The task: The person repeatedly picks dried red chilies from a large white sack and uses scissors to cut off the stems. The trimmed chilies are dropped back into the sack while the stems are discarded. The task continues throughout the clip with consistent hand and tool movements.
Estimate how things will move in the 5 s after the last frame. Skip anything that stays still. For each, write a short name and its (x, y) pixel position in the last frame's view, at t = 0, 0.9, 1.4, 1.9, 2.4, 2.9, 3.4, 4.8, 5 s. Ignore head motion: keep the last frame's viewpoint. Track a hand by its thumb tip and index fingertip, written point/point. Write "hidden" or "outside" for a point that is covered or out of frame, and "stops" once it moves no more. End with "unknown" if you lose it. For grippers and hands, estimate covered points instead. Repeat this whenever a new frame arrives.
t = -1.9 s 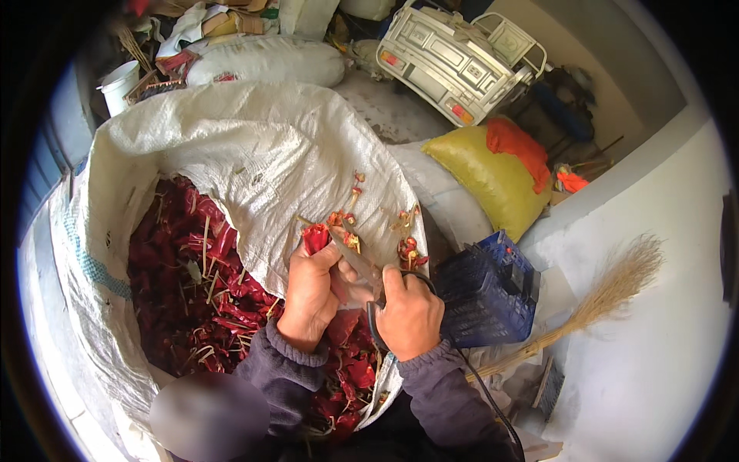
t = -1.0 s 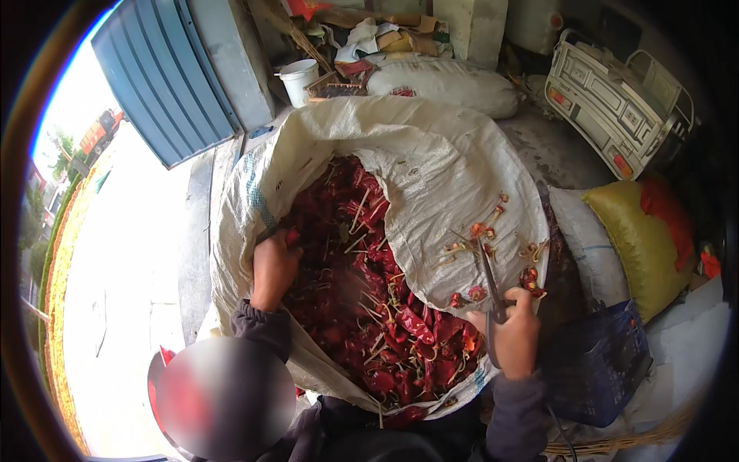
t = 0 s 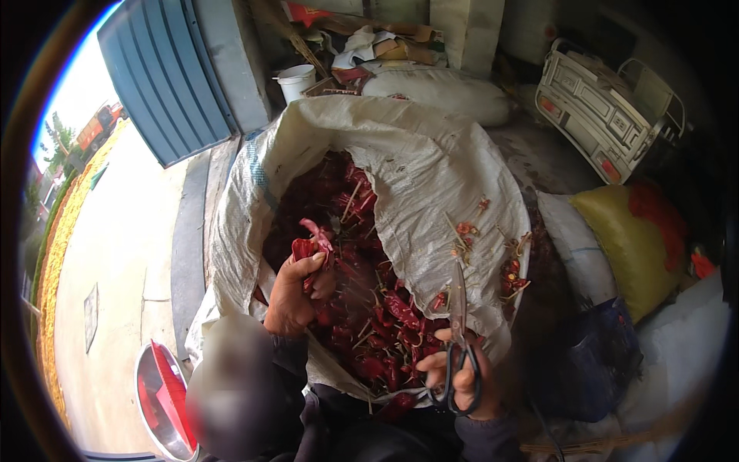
black-handled scissors: (458, 335) (410, 307) (421, 325) (432, 347) (456, 344) (440, 349) (440, 330) (518, 315) (490, 323)
handful of dried red chilies: (311, 245) (309, 292) (347, 312) (287, 289) (329, 312) (391, 332) (386, 325) (334, 315) (300, 332)
left hand: (317, 255)/(323, 245) (309, 286)/(320, 267) (369, 319)/(373, 309) (313, 294)/(297, 274) (351, 313)/(340, 298) (409, 344)/(401, 327) (416, 331)/(412, 304) (362, 320)/(358, 306) (318, 341)/(317, 321)
right hand: (454, 371)/(442, 331) (412, 322)/(420, 299) (389, 339)/(408, 315) (416, 388)/(414, 327) (413, 359)/(430, 332) (412, 352)/(424, 336) (410, 337)/(426, 313) (535, 339)/(484, 306) (510, 352)/(462, 312)

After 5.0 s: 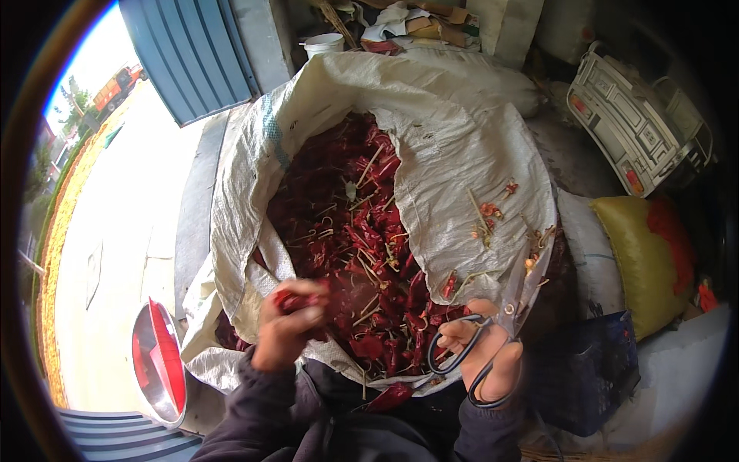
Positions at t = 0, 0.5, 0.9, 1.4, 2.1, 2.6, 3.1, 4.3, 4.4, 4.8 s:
black-handled scissors: (505, 316) (494, 317) (496, 330) (462, 337) (450, 342) (436, 341) (432, 336) (444, 329) (445, 331) (419, 329)
small bunch of dried red chilies: hidden hidden (366, 217) (324, 206) (311, 233) (333, 242) (319, 252) (339, 247) (340, 245) (333, 237)
left hand: (314, 314)/(315, 292) (274, 290)/(260, 270) (358, 233)/(353, 218) (327, 234)/(323, 216) (305, 233)/(305, 223) (337, 243)/(331, 228) (326, 247)/(325, 244) (354, 249)/(338, 238) (353, 252)/(343, 239) (341, 247)/(333, 230)
right hand: (523, 352)/(474, 300) (484, 352)/(461, 304) (470, 371)/(465, 315) (422, 379)/(442, 320) (406, 380)/(433, 326) (397, 378)/(425, 331) (400, 373)/(427, 329) (411, 357)/(431, 320) (406, 361)/(434, 317) (383, 365)/(423, 312)

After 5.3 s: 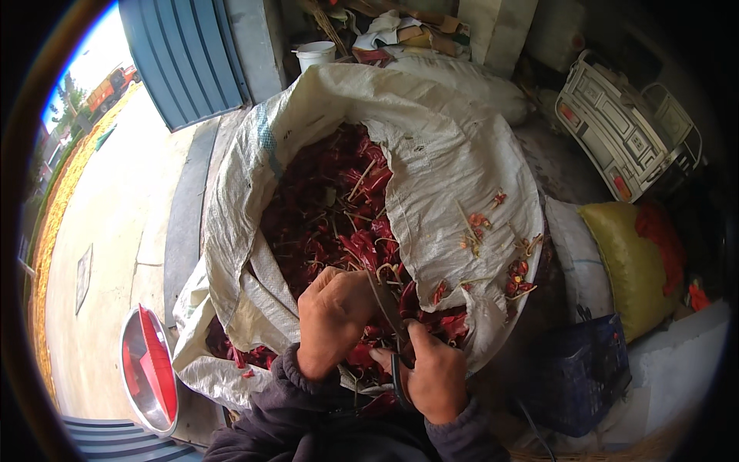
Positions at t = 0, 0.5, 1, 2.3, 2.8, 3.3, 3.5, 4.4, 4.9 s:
black-handled scissors: (397, 335) (468, 332) (538, 317) (414, 339) (480, 332) (442, 322) (446, 322) (535, 323) (419, 325)
small bunch of dried red chilies: (360, 289) (364, 287) (352, 242) (366, 274) (371, 280) (352, 272) (376, 313) (373, 261) (375, 273)
left hand: (364, 297)/(366, 274) (362, 288)/(363, 279) (362, 249)/(352, 234) (384, 287)/(374, 283) (383, 286)/(383, 282) (362, 288)/(368, 268) (382, 325)/(391, 311) (383, 278)/(377, 255) (397, 293)/(388, 264)
right hand: (376, 354)/(408, 327) (485, 366)/(431, 332) (576, 334)/(526, 279) (393, 346)/(393, 346) (508, 355)/(452, 342) (461, 336)/(411, 337) (473, 340)/(417, 343) (570, 331)/(508, 276) (390, 353)/(421, 323)

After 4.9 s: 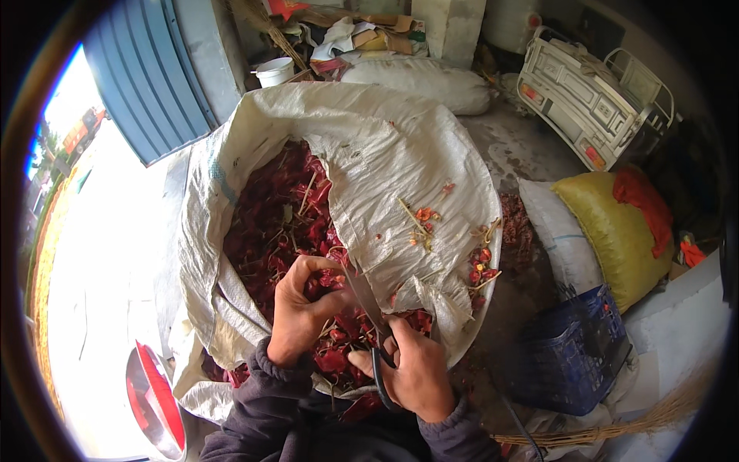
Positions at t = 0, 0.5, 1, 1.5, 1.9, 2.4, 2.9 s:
black-handled scissors: (379, 326) (368, 336) (535, 290) (497, 294) (450, 325) (354, 317) (370, 314)
small bunch of dried red chilies: (327, 281) (309, 288) (230, 347) hidden hidden hidden hidden
dried red chili: hidden hidden hidden hidden (307, 263) (313, 272) (327, 261)
left hand: (351, 297)/(338, 270) (330, 300)/(323, 279) (232, 350)/(229, 335) (270, 322)/(267, 302) (308, 285)/(305, 260) (317, 287)/(313, 259) (328, 275)/(329, 250)
right hand: (352, 356)/(383, 323) (367, 364)/(348, 357) (584, 301)/(515, 257) (542, 305)/(481, 250) (405, 346)/(448, 290) (332, 332)/(367, 314) (343, 331)/(373, 318)

